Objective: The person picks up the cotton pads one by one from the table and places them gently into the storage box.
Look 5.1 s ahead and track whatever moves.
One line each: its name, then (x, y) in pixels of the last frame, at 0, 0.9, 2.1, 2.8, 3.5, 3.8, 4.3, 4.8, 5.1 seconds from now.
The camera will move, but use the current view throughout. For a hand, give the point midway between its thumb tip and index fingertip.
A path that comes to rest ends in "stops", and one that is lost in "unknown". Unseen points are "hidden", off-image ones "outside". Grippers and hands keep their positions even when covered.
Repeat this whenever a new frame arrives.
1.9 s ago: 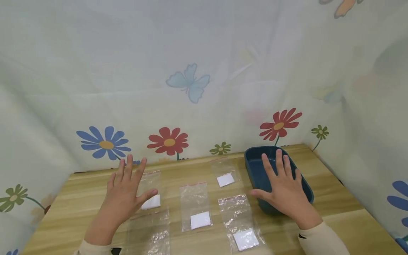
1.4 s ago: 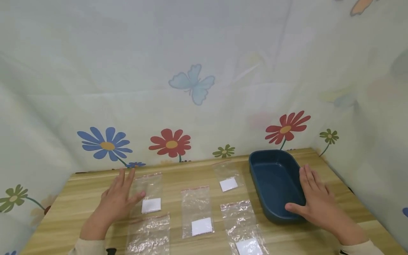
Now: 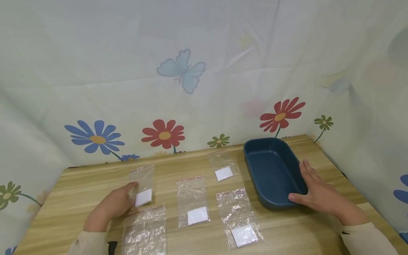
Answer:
small clear zip bag with cotton pad: (142, 186) (142, 182) (147, 175) (177, 172) (241, 156) (245, 161) (267, 155) (270, 162) (269, 161)
left hand: (133, 188) (131, 177) (139, 166) (168, 165) (228, 149) (234, 154) (254, 147) (260, 158) (258, 157)

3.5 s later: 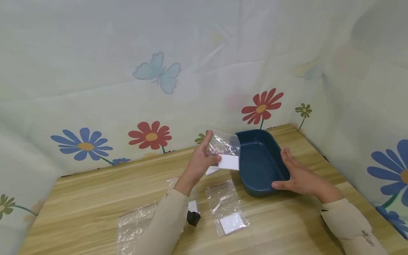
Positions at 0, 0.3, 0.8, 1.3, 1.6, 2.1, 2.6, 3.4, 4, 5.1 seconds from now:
small clear zip bag with cotton pad: (224, 150) (230, 154) (251, 147) (256, 154) (255, 153) (257, 155) (256, 159) stops
large clear zip bag with cotton pad: (134, 230) (134, 230) (134, 230) (134, 230) (134, 230) (134, 230) (134, 230) (134, 230) (138, 234) (125, 224)
left hand: (211, 144) (219, 148) (238, 141) (246, 151) (244, 150) (248, 153) (248, 148) (141, 204) (126, 217) (122, 202)

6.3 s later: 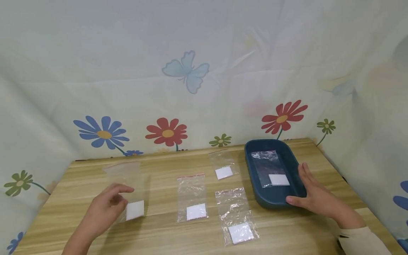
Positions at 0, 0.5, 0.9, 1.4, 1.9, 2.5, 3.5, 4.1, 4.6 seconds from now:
large clear zip bag with cotton pad: (126, 192) (120, 195) (118, 194) (126, 194) (146, 181) (197, 173) (270, 164) (274, 168) (272, 171)
left hand: (129, 193) (126, 193) (127, 190) (130, 188) (149, 178) (194, 165) (258, 154) (267, 159) (264, 162)

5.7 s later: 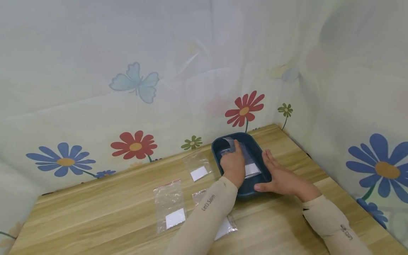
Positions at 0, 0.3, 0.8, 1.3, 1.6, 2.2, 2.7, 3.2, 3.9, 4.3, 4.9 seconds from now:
large clear zip bag with cotton pad: (242, 157) (240, 159) (236, 158) (236, 161) (237, 161) (238, 167) stops
medium clear zip bag with cotton pad: (170, 205) (170, 205) (170, 205) (170, 205) (170, 205) (170, 205) (170, 205) (169, 205) (169, 209) (167, 200) (159, 187)
left hand: (233, 150) (236, 153) (247, 173) (251, 174) (250, 172) (245, 166) (192, 178) (154, 196) (156, 198) (159, 188) (156, 184)

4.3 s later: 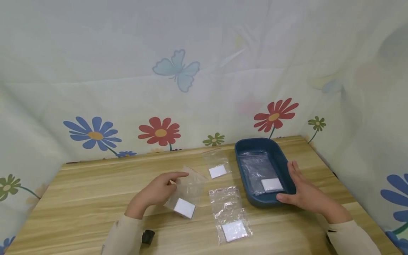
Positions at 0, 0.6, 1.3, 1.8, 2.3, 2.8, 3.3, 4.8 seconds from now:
medium clear zip bag with cotton pad: (187, 192) (180, 178) (176, 163) (186, 164) (209, 156) (244, 156) (261, 163) (264, 169)
left hand: (178, 178) (176, 174) (173, 161) (180, 159) (201, 152) (236, 151) (253, 157) (256, 166)

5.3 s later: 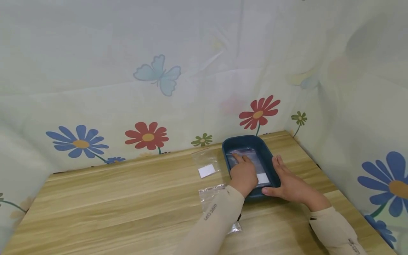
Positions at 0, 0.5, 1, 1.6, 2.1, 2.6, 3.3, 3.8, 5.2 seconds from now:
left hand: (243, 164) (227, 155) (196, 167) (197, 168) (197, 168) (197, 168) (198, 169) (197, 165) (200, 158)

